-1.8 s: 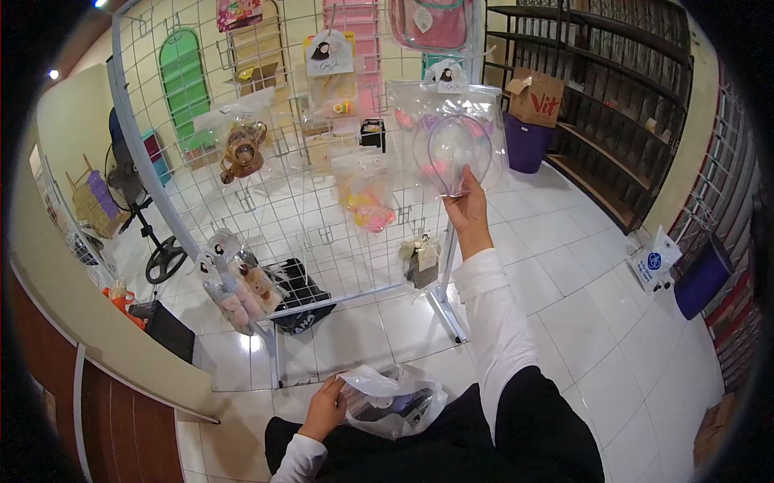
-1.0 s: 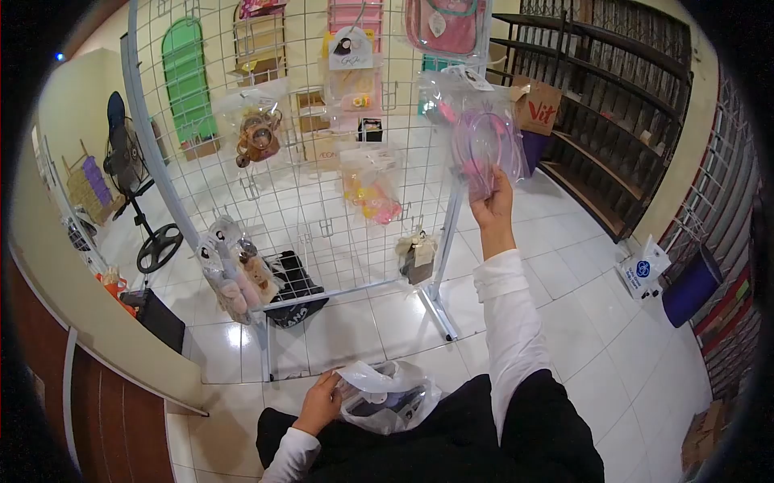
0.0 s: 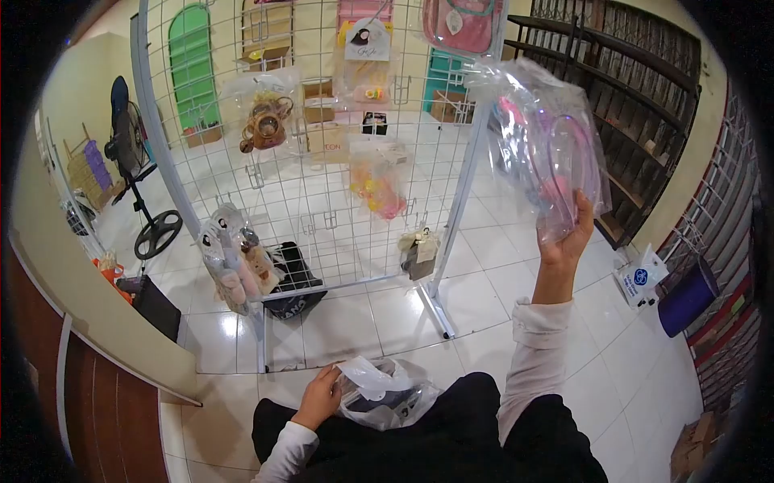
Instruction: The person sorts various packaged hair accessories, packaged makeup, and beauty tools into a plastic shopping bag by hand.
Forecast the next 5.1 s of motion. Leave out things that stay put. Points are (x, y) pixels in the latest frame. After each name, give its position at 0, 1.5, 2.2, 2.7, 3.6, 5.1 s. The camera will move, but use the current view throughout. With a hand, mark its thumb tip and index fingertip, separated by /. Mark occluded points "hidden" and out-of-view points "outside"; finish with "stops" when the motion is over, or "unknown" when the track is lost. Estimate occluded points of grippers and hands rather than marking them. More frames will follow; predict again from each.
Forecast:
white plastic shopping bag: (387, 394) (375, 383) (373, 355) (370, 372) (362, 357) (367, 378)
bunch of packaged pink and purple headbands: (544, 151) (434, 341) (371, 395) (396, 407) (368, 392) (351, 387)
left hand: (337, 386)/(340, 368) (336, 371)/(339, 344) (343, 381)/(342, 346) (322, 381)/(339, 352) (343, 377)/(340, 368) (341, 343)/(346, 340)
right hand: (581, 192)/(570, 182) (447, 358)/(432, 355) (399, 376)/(387, 371) (422, 381)/(415, 378) (392, 365)/(383, 363) (376, 376)/(365, 375)

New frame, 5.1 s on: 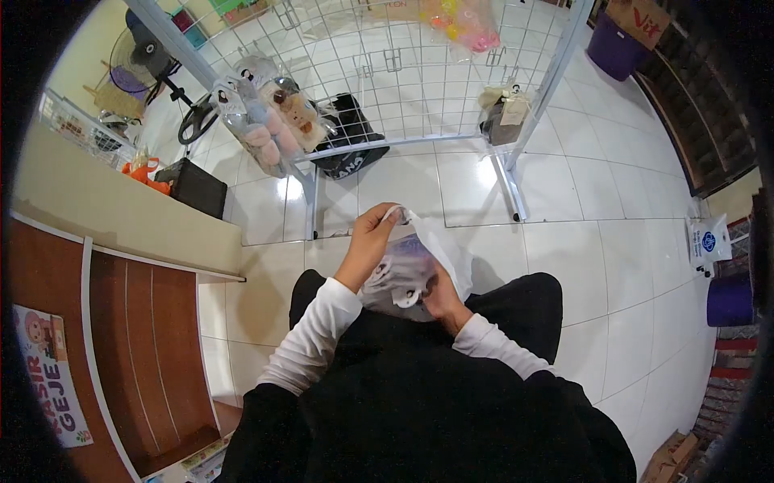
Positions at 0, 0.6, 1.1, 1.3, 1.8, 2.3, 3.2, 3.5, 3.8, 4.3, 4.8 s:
white plastic shopping bag: (423, 260) (414, 263) (424, 229) (423, 226) (419, 230) (396, 227) (381, 264) (384, 268) (389, 256) (400, 250) (391, 261)
bunch of packaged pink and purple headbands: (402, 273) (405, 252) (415, 218) (401, 224) (401, 224) (401, 224) hidden hidden hidden hidden hidden
packaged grey plush accessory: (252, 133) (252, 133) (252, 133) (252, 133) (252, 133) (252, 133) (243, 131) (244, 142) (262, 161) (413, 259) (399, 269)
left hand: (397, 212)/(404, 209) (400, 191)/(404, 184) (396, 271)/(398, 235) (377, 266)/(380, 253) (347, 267)/(355, 259) (324, 269)/(332, 257) (368, 306)/(383, 288) (371, 308)/(383, 290) (373, 316)/(378, 299) (370, 318)/(379, 302) (361, 287)/(358, 282)
right hand: (434, 256)/(422, 252) (437, 228)/(433, 224) (435, 218)/(440, 218) (463, 217)/(469, 200) (483, 206)/(487, 197) (459, 178)/(467, 174) (232, 112)/(246, 93) (236, 115)/(250, 99) (242, 105)/(254, 92) (410, 271)/(404, 261) (268, 124)/(281, 94)

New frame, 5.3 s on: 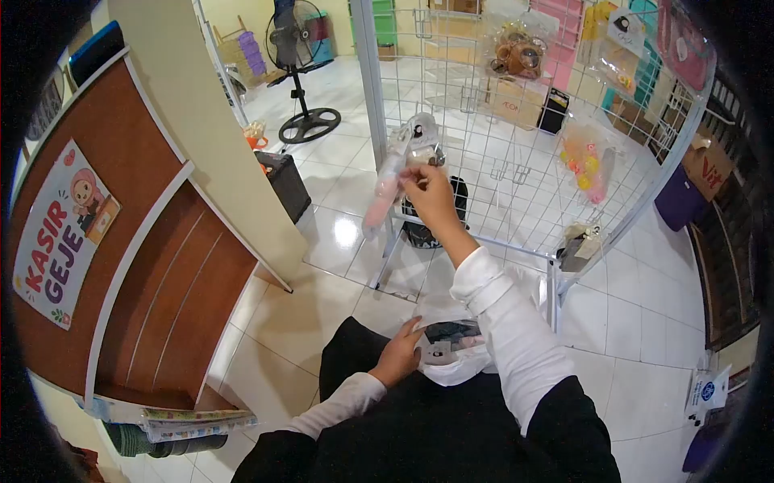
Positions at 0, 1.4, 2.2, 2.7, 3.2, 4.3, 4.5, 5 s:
white plastic shopping bag: (453, 342) (474, 327) (454, 338) (455, 342) (469, 335) (477, 332) stops
packaged blue and pink plush accessory: (386, 184) (452, 338) (459, 342) (459, 342) (459, 342) hidden hidden hidden
packaged cream and brown plush accessory: (423, 152) (423, 152) (427, 171) (408, 202) (479, 254) (464, 337) stops
packaged pink plush accessory: hidden (402, 179) (402, 179) (402, 179) (402, 179) (417, 167) (414, 168) (385, 211)
left hand: (418, 351)/(425, 327) (421, 349)/(417, 305) (422, 354)/(411, 307) (421, 344)/(409, 304) (420, 336)/(412, 304) (429, 182)/(386, 150) (419, 183)/(390, 153) (399, 227)/(370, 188)
right hand: (395, 188)/(406, 167) (460, 335)/(456, 324) (422, 186)/(458, 163) (408, 216)/(417, 190) (477, 274)/(472, 225) (474, 343)/(473, 325) (482, 344)/(480, 325) (467, 336)/(468, 312)

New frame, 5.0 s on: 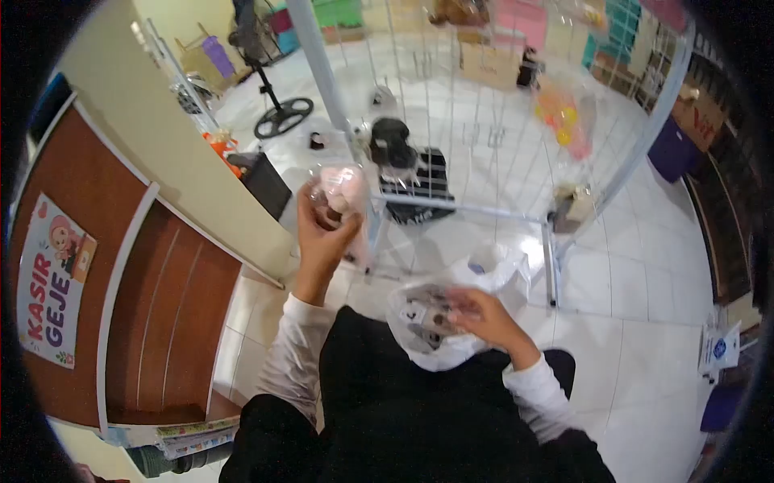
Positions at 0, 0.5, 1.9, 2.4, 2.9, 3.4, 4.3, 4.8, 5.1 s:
white plastic shopping bag: (447, 314) (447, 314) (447, 314) (447, 314) (447, 314) (447, 314) (459, 318) (464, 320) (469, 321)
packaged pink plush accessory: (339, 199) (487, 271) (472, 310) stops
packaged black panda plush accessory: (389, 140) (389, 140) (390, 142) (363, 151) (342, 241) (482, 294) (450, 335) stops
left hand: (356, 213)/(320, 177) (460, 288)/(447, 252) (372, 102)/(361, 93) (347, 112)/(345, 113) (303, 196)/(304, 187) (411, 261)/(396, 247) (399, 305)/(416, 282) (407, 314)/(403, 284) (406, 319)/(400, 286)
right hand: (451, 319)/(450, 293) (473, 303)/(487, 261) (492, 328)/(494, 309) (489, 326)/(492, 307) (465, 328)/(480, 282) (497, 305)/(508, 279) (490, 308)/(488, 292) (576, 214)/(601, 199) (569, 209)/(591, 196)

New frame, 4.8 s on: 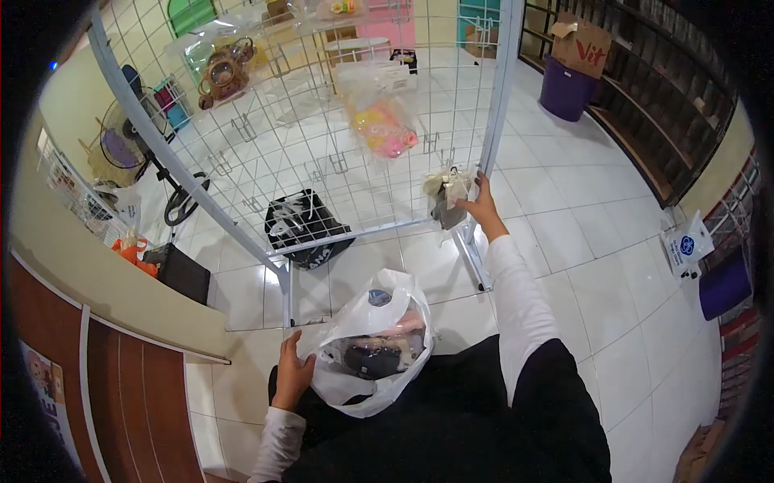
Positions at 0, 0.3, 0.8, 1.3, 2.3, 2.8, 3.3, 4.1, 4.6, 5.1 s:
white plastic shopping bag: (368, 347) (375, 345) (375, 346) (380, 346) (359, 345) (348, 352) (347, 348) (355, 353) (362, 355) (362, 349)
bunch of grey and cream accessories with tags: (450, 198) (445, 197) (447, 199) (452, 208) (470, 283) (343, 326) (356, 319) (350, 325) (354, 330) (357, 329)
left hand: (313, 358)/(299, 333) (314, 363)/(297, 335) (316, 357)/(299, 345) (340, 365)/(341, 358) (310, 325)/(318, 290) (307, 319)/(308, 284) (300, 322)/(306, 287) (303, 324)/(308, 289) stops
right hand: (454, 200)/(479, 173) (446, 198)/(470, 174) (451, 196)/(470, 172) (455, 208)/(465, 188) (495, 285)/(479, 252) (358, 318)/(350, 306) (330, 331)/(326, 324) (355, 333)/(348, 321) (353, 351)/(346, 333) (349, 327)/(346, 322)

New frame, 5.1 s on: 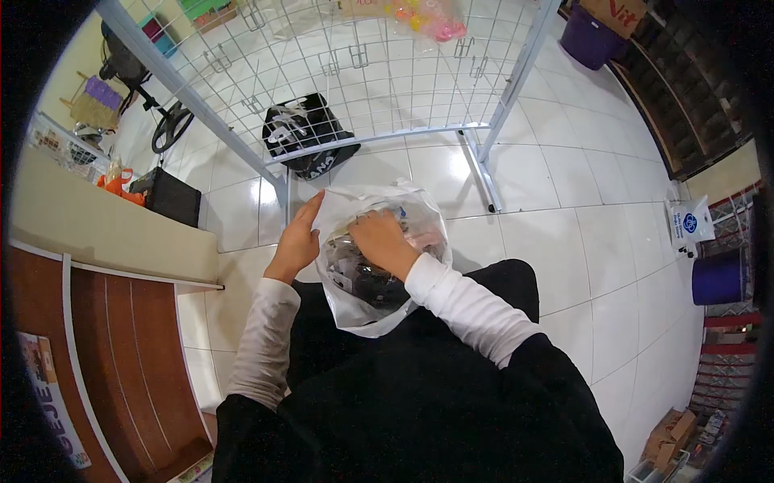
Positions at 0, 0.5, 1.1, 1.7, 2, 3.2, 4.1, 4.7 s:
bunch of grey and cream accessories with tags: (369, 239) (368, 240) (367, 245) (379, 257) (379, 257) (379, 257) (379, 257) hidden
left hand: (316, 233)/(322, 192) (315, 234)/(321, 191) (312, 240)/(324, 223) (314, 240)/(321, 209) (320, 248)/(325, 217) (327, 286)/(309, 258) (320, 289)/(322, 263) (321, 284)/(316, 257)
right hand: (361, 237)/(357, 231) (358, 231)/(358, 228) (414, 247)/(401, 229) (418, 251)/(406, 222) (462, 39)/(506, 14) (444, 6)/outside (464, 12)/(455, 4) outside

